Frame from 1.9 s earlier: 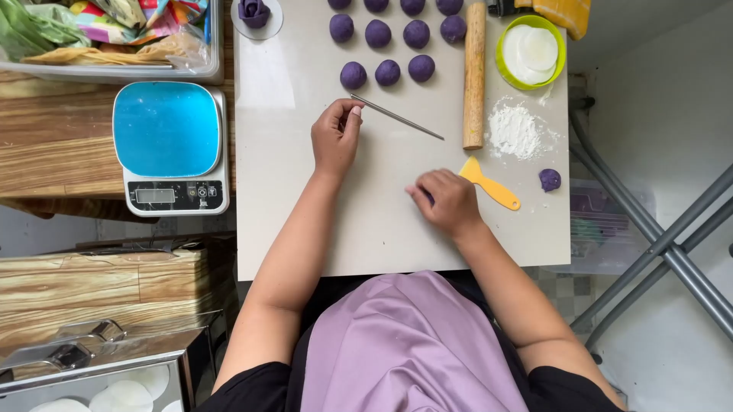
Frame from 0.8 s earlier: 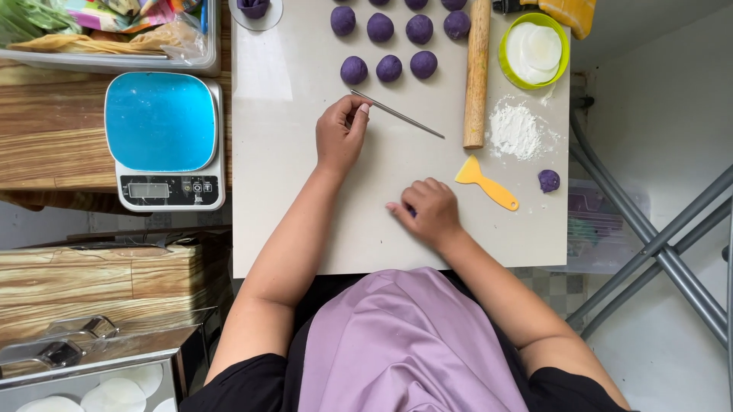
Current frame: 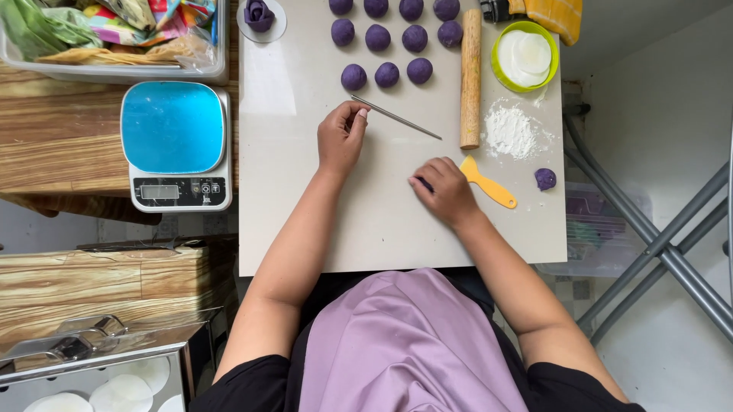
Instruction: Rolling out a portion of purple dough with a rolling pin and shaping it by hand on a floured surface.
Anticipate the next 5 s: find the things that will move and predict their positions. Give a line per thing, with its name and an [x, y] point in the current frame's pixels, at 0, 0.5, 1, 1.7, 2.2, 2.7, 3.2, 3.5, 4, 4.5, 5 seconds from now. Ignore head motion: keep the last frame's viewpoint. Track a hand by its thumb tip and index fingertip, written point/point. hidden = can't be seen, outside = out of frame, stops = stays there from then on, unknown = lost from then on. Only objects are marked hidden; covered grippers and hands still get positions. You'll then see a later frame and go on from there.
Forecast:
purple dough ball: [426, 183] [402, 186] [407, 187] [386, 156] [415, 191] [390, 187] [408, 203] [402, 211] [395, 168] [405, 219] [386, 166]
right hand: [411, 179]/[416, 177] [383, 190]/[404, 186] [387, 186]/[396, 185] [368, 159]/[386, 154] [393, 189]/[413, 191] [368, 187]/[388, 184] [385, 201]/[405, 201] [379, 209]/[401, 209] [376, 166]/[392, 167] [379, 218]/[404, 219] [366, 166]/[384, 164]

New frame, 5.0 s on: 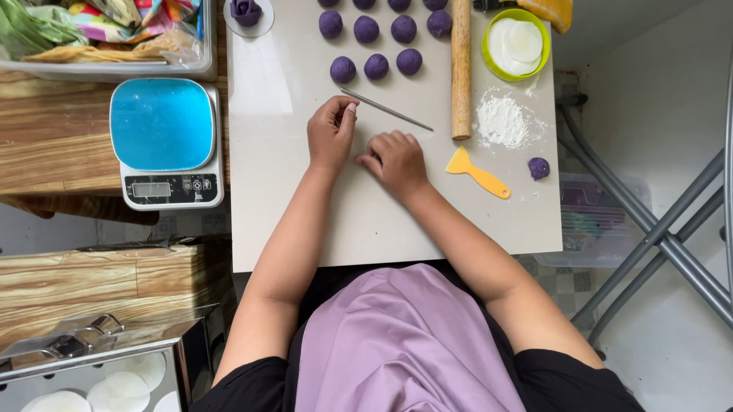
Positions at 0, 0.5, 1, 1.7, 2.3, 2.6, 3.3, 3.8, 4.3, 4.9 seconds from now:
purple dough ball: [377, 157] [408, 204] [380, 157] [414, 202] [382, 148] [414, 188] [383, 167] [382, 161] [381, 155] [406, 180]
right hand: [356, 158]/[375, 155] [386, 198]/[406, 203] [361, 157]/[375, 154] [396, 196]/[409, 198] [367, 144]/[378, 144] [393, 180]/[410, 189] [367, 167]/[382, 166] [400, 202]/[401, 199] [368, 154]/[374, 151] [393, 181]/[400, 171]

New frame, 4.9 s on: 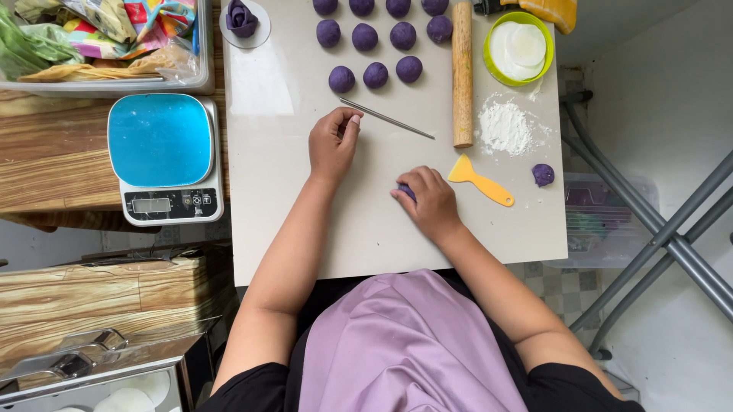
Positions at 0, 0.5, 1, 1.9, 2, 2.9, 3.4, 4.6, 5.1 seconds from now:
purple dough ball: [408, 191] [412, 177] [417, 163] [401, 148] [397, 150] [391, 148] [399, 158] [403, 153] [402, 159]
left hand: [354, 118]/[361, 119] [353, 118]/[362, 119] [415, 162]/[410, 125] [396, 144]/[400, 132] [409, 156]/[403, 130] [382, 135]/[392, 126] [395, 156]/[402, 140] [392, 158]/[399, 138] [412, 172]/[407, 137]
right hand: [394, 192]/[401, 182] [383, 173]/[386, 172] [418, 136]/[410, 132] [427, 131]/[390, 128] [436, 134]/[390, 130] [395, 159]/[392, 128] [410, 154]/[402, 144] [416, 151]/[410, 136] [420, 153]/[407, 136]

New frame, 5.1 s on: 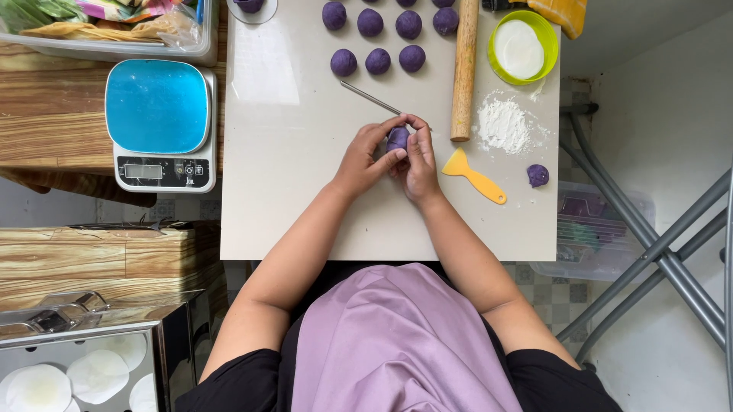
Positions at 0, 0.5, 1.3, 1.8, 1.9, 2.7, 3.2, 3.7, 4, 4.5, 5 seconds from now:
purple dough ball: [397, 141] [388, 145] [386, 139] [385, 140] [383, 139] [363, 130] [350, 119] [363, 133] [368, 137] [388, 134] [375, 140]
left hand: [406, 153]/[403, 118] [382, 128]/[400, 131] [383, 133]/[388, 107] [379, 127]/[396, 128] [374, 125]/[393, 126] [352, 119]/[367, 110] [348, 114]/[352, 102] [351, 113]/[369, 121] [353, 118]/[377, 122] [384, 139]/[391, 116] [364, 123]/[382, 127]
right hand: [416, 136]/[405, 119] [398, 142]/[390, 121] [381, 148]/[393, 119] [377, 152]/[392, 124] [373, 153]/[390, 125] [376, 148]/[387, 125] [374, 148]/[382, 129] [370, 151]/[379, 128] [364, 155]/[379, 121] [401, 138]/[400, 121] [378, 148]/[385, 129]

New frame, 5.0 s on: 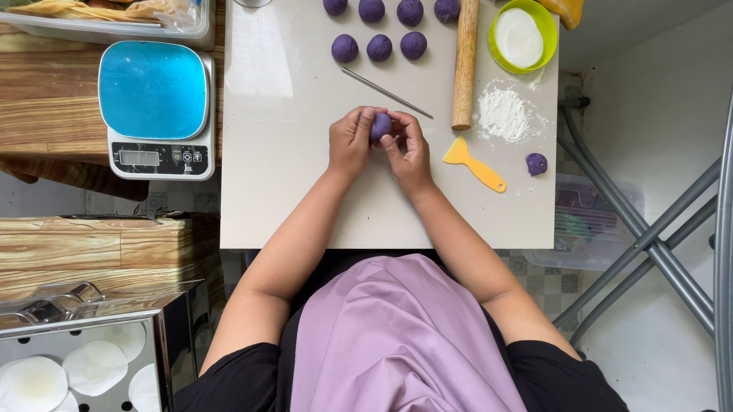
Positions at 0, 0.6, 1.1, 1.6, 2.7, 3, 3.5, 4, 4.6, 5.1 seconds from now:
purple dough ball: [380, 126] [379, 125] [393, 119] [399, 123] [368, 122] [375, 129] [396, 122] [388, 123] [391, 122] [386, 124]
left hand: [369, 108]/[387, 112] [368, 109]/[387, 112] [377, 117]/[388, 89] [389, 121]/[399, 103] [357, 100]/[379, 109] [365, 101]/[384, 116] [392, 124]/[399, 101] [377, 106]/[393, 103] [379, 109]/[370, 79] [376, 107]/[397, 106]
right hand: [383, 134]/[389, 115] [375, 138]/[387, 117] [399, 125]/[398, 104] [403, 124]/[399, 110] [384, 133]/[390, 114] [375, 143]/[390, 110] [405, 126]/[400, 109] [390, 129]/[394, 109] [387, 132]/[398, 108] [380, 136]/[393, 115]

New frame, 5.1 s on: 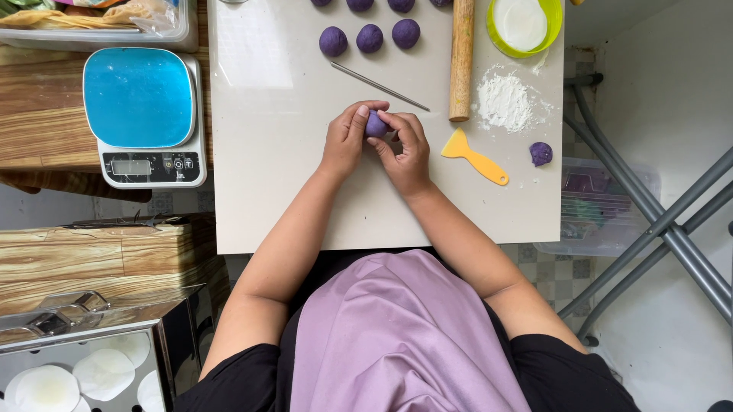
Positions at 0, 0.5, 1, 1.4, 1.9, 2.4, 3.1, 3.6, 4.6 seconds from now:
purple dough ball: [374, 124] [371, 125] [371, 125] [376, 126] [385, 122] [387, 121] [380, 125] [367, 129] [359, 131]
left hand: [363, 107]/[386, 104] [362, 101]/[379, 104] [358, 108]/[375, 102] [365, 105]/[380, 99] [372, 109]/[382, 102] [378, 117]/[387, 99] [366, 108]/[369, 105] [347, 101]/[357, 96] [342, 101]/[351, 94]
right hand: [369, 136]/[381, 114] [366, 137]/[380, 113] [366, 139]/[375, 115] [368, 137]/[379, 109] [388, 127]/[394, 104] [386, 127]/[391, 105] [378, 128]/[383, 109] [353, 140]/[369, 117] [344, 131]/[357, 125]

